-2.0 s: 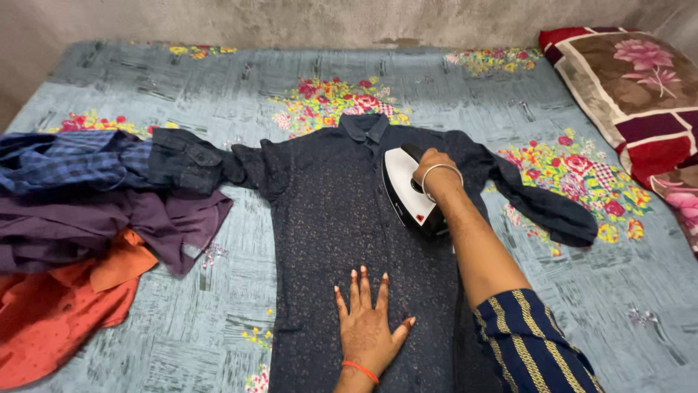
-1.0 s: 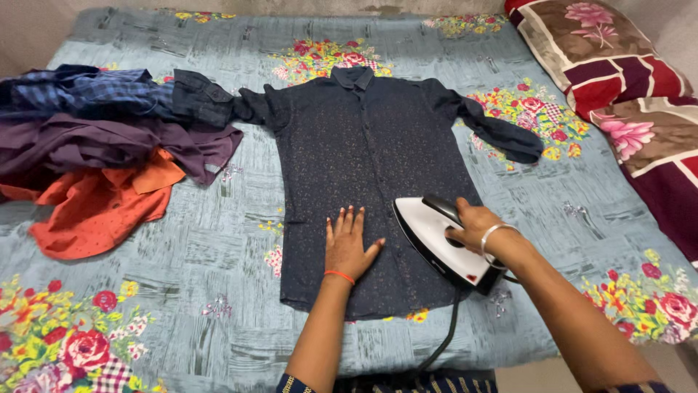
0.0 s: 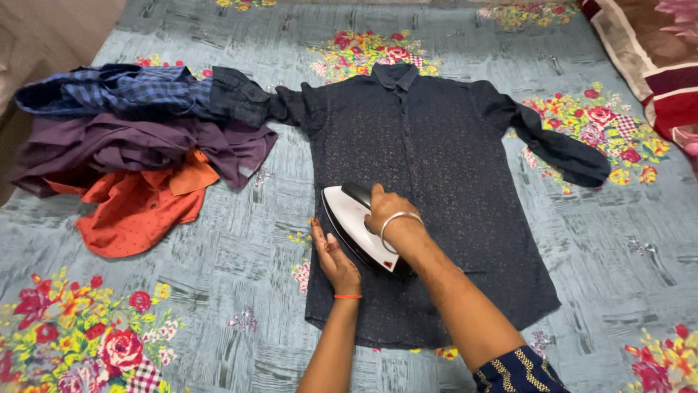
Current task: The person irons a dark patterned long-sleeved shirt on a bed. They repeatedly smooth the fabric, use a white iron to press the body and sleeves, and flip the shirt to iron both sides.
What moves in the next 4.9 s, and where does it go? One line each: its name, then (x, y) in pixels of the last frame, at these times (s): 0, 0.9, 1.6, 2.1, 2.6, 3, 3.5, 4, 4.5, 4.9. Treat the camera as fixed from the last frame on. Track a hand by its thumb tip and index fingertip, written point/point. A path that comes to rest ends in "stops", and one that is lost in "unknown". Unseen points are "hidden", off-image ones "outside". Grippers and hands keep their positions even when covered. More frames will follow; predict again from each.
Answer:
white and black iron: (362, 227) (318, 339) (215, 300) (201, 287) stops
dark navy patterned long-sleeved shirt: (417, 202) (417, 202) (417, 202) (417, 202) (405, 207) (386, 199) (377, 207) (377, 202) (377, 209) (382, 209)
left hand: (330, 235)/(314, 220) (286, 275)/(252, 221) (295, 238)/(273, 218) (381, 219)/(369, 199) (406, 233)/(394, 210) (393, 232)/(387, 219) (379, 243)/(388, 243) (413, 249)/(412, 215) (405, 250)/(401, 222) (421, 258)/(412, 240)
right hand: (368, 217)/(380, 196) (314, 320)/(322, 296) (300, 293)/(300, 285) (489, 214)/(501, 207) (490, 218)/(504, 205) (407, 257)/(396, 238) (453, 220)/(454, 201) (412, 241)/(408, 234) (424, 241)/(422, 243) (424, 212)/(420, 211)

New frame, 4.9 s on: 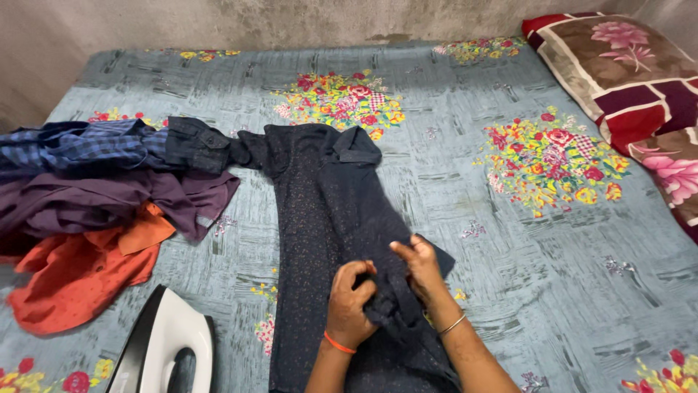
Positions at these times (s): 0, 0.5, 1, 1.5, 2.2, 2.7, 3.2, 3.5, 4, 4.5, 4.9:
dark navy patterned long-sleeved shirt: (347, 249) (346, 257) (343, 269) (366, 296) (450, 330) (441, 292) (353, 211) (350, 200) (356, 206) (353, 204) (355, 211)
left hand: (389, 300)/(376, 281) (379, 292)/(376, 280) (401, 308)/(393, 280) (436, 364)/(446, 344) (372, 293)/(378, 254) (240, 202)/(223, 176) (229, 136)/(192, 120) (282, 192)/(248, 178) (321, 234)/(310, 224) (310, 251)/(314, 238) (307, 281)/(321, 277)
right hand: (397, 245)/(393, 244) (410, 249)/(397, 251) (414, 314)/(402, 299) (397, 267)/(396, 258) (623, 248)/(621, 251) (667, 198)/(661, 203) (464, 127)/(476, 110) (454, 204)/(465, 193) (461, 207)/(475, 211) (444, 209)/(447, 205) (424, 256)/(420, 228)

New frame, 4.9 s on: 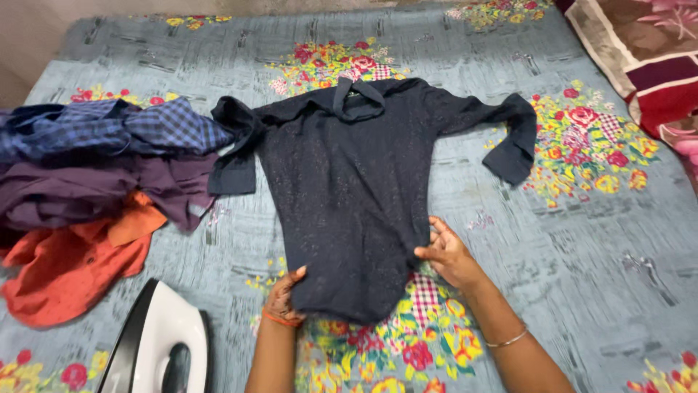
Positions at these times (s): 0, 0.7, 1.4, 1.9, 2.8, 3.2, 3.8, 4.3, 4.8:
dark navy patterned long-sleeved shirt: (351, 202) (365, 214) (370, 212) (364, 208) (359, 207) (365, 205) (361, 211) (360, 219) (359, 219)
left hand: (301, 270)/(316, 265) (351, 306)/(336, 283) (385, 325)/(394, 326) (305, 289)/(283, 282) (406, 331)/(409, 320) (402, 328)/(393, 292) (361, 303)/(356, 292) (311, 321)/(288, 289) (253, 333)/(260, 315)
right hand: (424, 249)/(421, 217) (484, 298)/(499, 244) (451, 320)/(454, 315) (421, 314)/(419, 301) (436, 312)/(431, 312) (415, 315)/(421, 298) (422, 328)/(423, 316) (407, 354)/(403, 328) (406, 362)/(397, 340)

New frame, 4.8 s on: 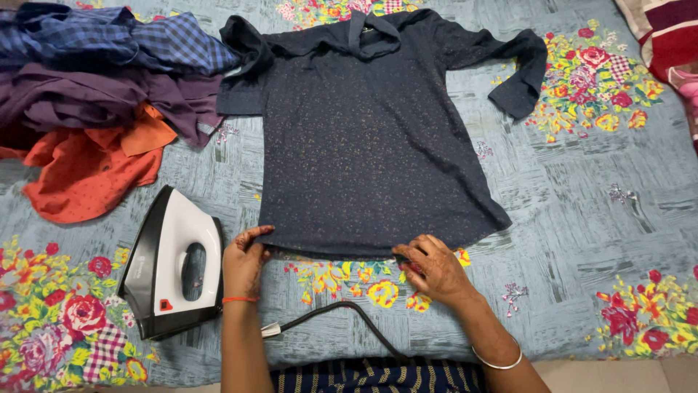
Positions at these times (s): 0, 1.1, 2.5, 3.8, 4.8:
dark navy patterned long-sleeved shirt: (365, 142) (366, 152) (366, 158) (368, 142) (368, 118)
left hand: (262, 245)/(268, 230) (287, 240)/(275, 230) (396, 268)/(398, 230) (406, 144)/(390, 108) (408, 145)/(391, 112)
right hand: (402, 270)/(395, 251) (400, 281)/(389, 269) (514, 218)/(518, 208) (516, 39)/(513, 27) (389, 81)/(385, 80)

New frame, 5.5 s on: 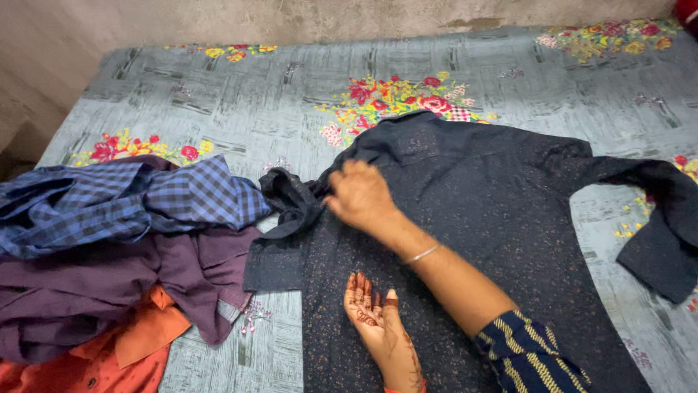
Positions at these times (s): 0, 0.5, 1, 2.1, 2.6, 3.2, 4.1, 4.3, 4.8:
white and black iron: outside outside outside outside outside outside outside (384, 376) (435, 321)
dark navy patterned long-sleeved shirt: (447, 273) (443, 272) (436, 282) stops
left hand: (389, 293)/(354, 276) (361, 300)/(348, 279) (367, 298)/(354, 274) (466, 331)/(442, 276) outside/(468, 375) outside outside outside/(355, 392) outside/(374, 355)
right hand: (327, 208)/(338, 185) (307, 182)/(313, 176) (328, 177)/(333, 157) (494, 232)/(517, 197) (516, 379)/(548, 332) outside outside outside (437, 333)/(459, 302)

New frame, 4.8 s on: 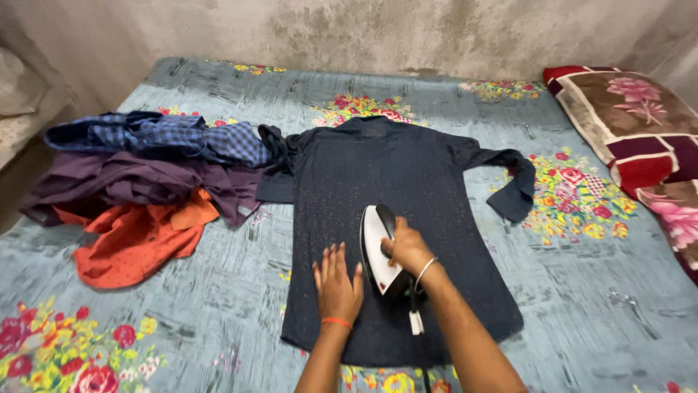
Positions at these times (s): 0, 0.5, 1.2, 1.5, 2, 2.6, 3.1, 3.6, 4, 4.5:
white and black iron: (384, 253) (388, 188) (488, 284) (469, 325) (356, 267) (329, 177) (337, 187) (366, 245) (364, 184) (362, 183)
left hand: (361, 264)/(342, 240) (372, 281)/(347, 250) (350, 271)/(334, 247) (296, 279)/(282, 272) (293, 286)/(275, 285) (358, 286)/(333, 252) (351, 281)/(324, 246) (355, 272)/(331, 237) (365, 284)/(340, 251) (363, 286)/(339, 249)
right hand: (382, 239)/(397, 225) (388, 167)/(402, 157) (499, 284)/(493, 250) (487, 331)/(464, 307) (347, 256)/(359, 240) (319, 152)/(333, 148) (326, 163)/(339, 158) (359, 231)/(368, 217) (357, 161)/(368, 158) (355, 163)/(364, 160)

